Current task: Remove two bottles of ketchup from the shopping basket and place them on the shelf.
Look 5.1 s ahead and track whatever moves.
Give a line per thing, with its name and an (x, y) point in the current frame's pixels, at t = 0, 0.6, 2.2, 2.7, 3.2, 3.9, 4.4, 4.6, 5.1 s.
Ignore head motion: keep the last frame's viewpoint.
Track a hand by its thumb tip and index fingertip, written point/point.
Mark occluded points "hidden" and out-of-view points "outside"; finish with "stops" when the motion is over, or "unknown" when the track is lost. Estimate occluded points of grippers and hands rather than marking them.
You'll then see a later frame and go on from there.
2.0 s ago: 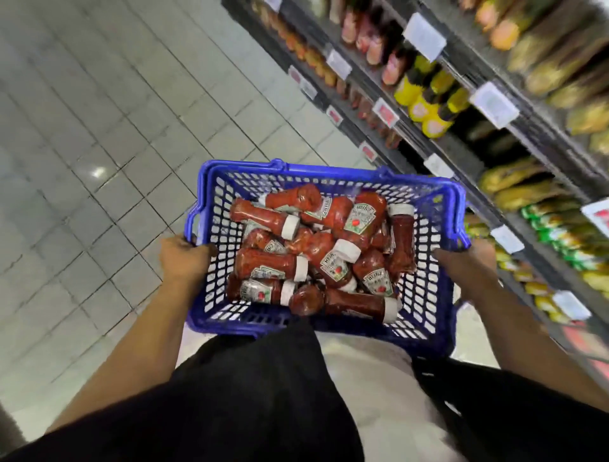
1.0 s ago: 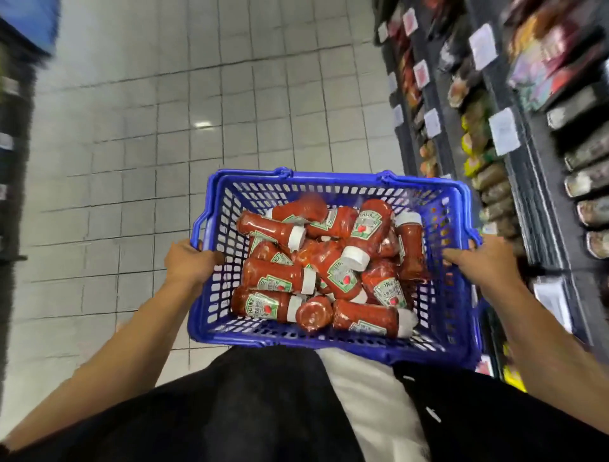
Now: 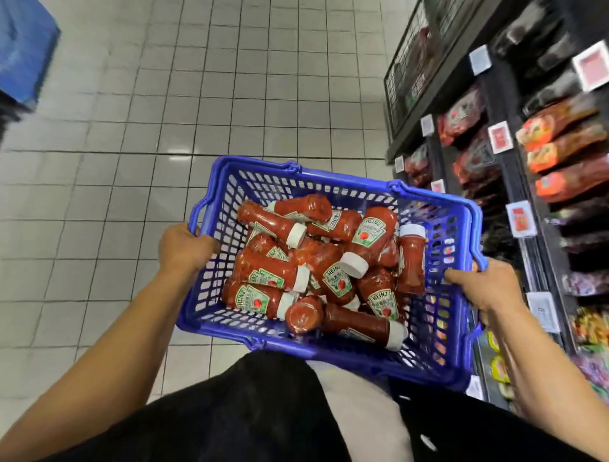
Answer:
blue plastic shopping basket: (330, 271) (331, 170) hidden (362, 248) (362, 248) (362, 248) (362, 248) (362, 248) hidden
Heinz ketchup bottle with white cap: (270, 272) (270, 272) (270, 272) (309, 250) (358, 221) (508, 185) outside outside outside
Heinz ketchup bottle with white cap: (368, 240) (368, 240) (368, 240) (377, 259) (376, 257) (551, 237) outside outside outside
left hand: (219, 246)/(209, 240) (262, 133)/(255, 125) unknown
right hand: (444, 275)/(456, 279) (409, 212)/(417, 213) unknown

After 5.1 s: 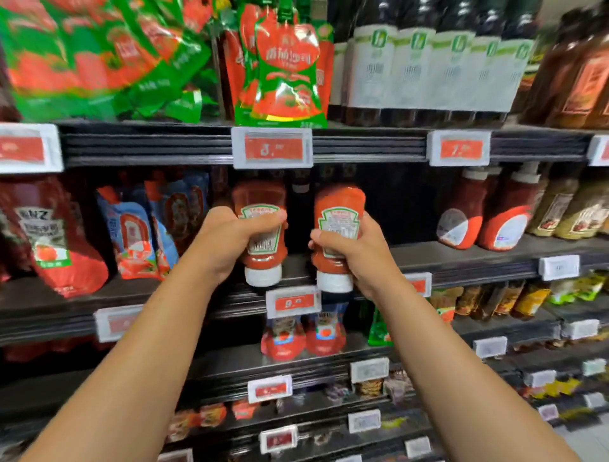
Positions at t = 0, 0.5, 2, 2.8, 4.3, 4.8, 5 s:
Heinz ketchup bottle with white cap: (261, 231) (264, 207) (252, 196) (253, 187) (251, 197) (256, 181) (256, 177)
Heinz ketchup bottle with white cap: (337, 235) (323, 201) (323, 197) (323, 197) (308, 197) (289, 180) (287, 176)
left hand: (287, 223)/(280, 219) (285, 202)/(273, 185) (271, 211)/(251, 191) (281, 210)/(267, 196) (271, 216)/(231, 192) (269, 202)/(249, 189) (268, 199)/(249, 183)
right hand: (311, 237)/(323, 224) (303, 208)/(314, 187) (264, 188)/(262, 182) (348, 211)/(343, 199) (292, 208)/(316, 195) (273, 191)/(293, 186) (273, 186)/(294, 179)

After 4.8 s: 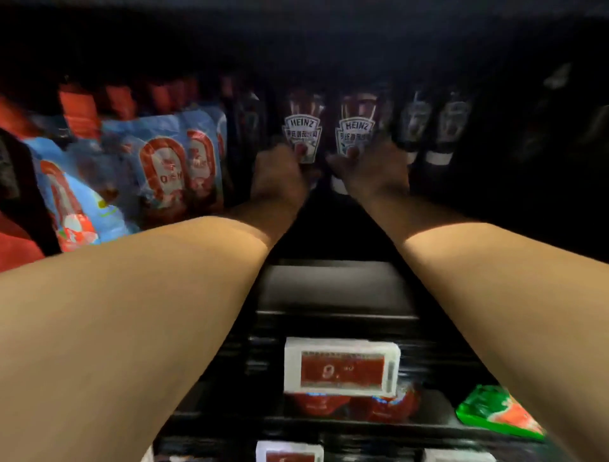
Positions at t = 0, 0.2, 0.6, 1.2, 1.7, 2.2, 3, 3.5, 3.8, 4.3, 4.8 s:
Heinz ketchup bottle with white cap: (354, 138) (352, 132) (347, 132) (346, 125) (341, 128) stops
left hand: (319, 170)/(292, 150) (319, 167)/(293, 141) (311, 162)/(309, 83) (310, 155)/(286, 107) (303, 156)/(288, 128) (292, 168)/(287, 148) (236, 273)/(243, 252) outside outside outside outside
right hand: (326, 154)/(359, 149) (328, 147)/(361, 139) (349, 151)/(347, 78) (341, 145)/(370, 102) (347, 151)/(357, 144) (360, 156)/(375, 142) outside/(586, 449) outside outside outside outside

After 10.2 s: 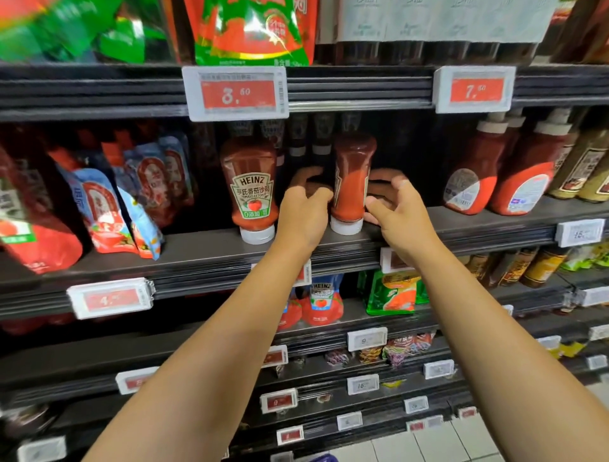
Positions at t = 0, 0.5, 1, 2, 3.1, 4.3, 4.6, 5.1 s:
Heinz ketchup bottle with white cap: (251, 191) (251, 191) (254, 188) (312, 153) (307, 133) (302, 136) stops
Heinz ketchup bottle with white cap: (351, 183) (359, 185) (329, 183) (349, 152) (337, 133) (332, 131) (333, 131) (330, 138)
left hand: (329, 192)/(330, 182) (359, 201)/(338, 194) (273, 216)/(209, 151) (325, 169)/(298, 110) (305, 137)/(305, 98) (287, 152)/(226, 138) (288, 153)/(226, 140) (267, 178)/(262, 173)
right hand: (366, 202)/(366, 183) (345, 212)/(357, 189) (320, 211)/(342, 168) (339, 166)/(354, 144) (330, 151)/(342, 125) (323, 148)/(336, 132) (322, 150)/(338, 127) (330, 179)/(334, 157)

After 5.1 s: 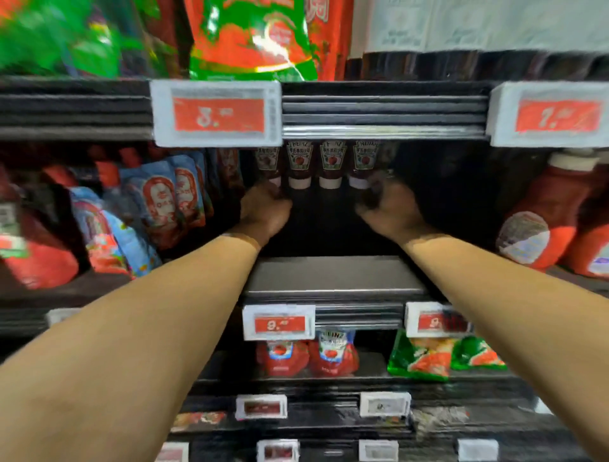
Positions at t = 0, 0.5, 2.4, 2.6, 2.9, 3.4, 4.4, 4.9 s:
Heinz ketchup bottle with white cap: hidden hidden outside outside outside outside (236, 266) (262, 218)
Heinz ketchup bottle with white cap: hidden hidden hidden outside outside outside (363, 288) (360, 211)
left hand: (286, 202)/(282, 197) (283, 235)/(283, 228) outside outside outside outside (238, 243)/(251, 225) (274, 216)/(256, 188)
right hand: (357, 208)/(364, 184) (375, 274)/(380, 258) unknown

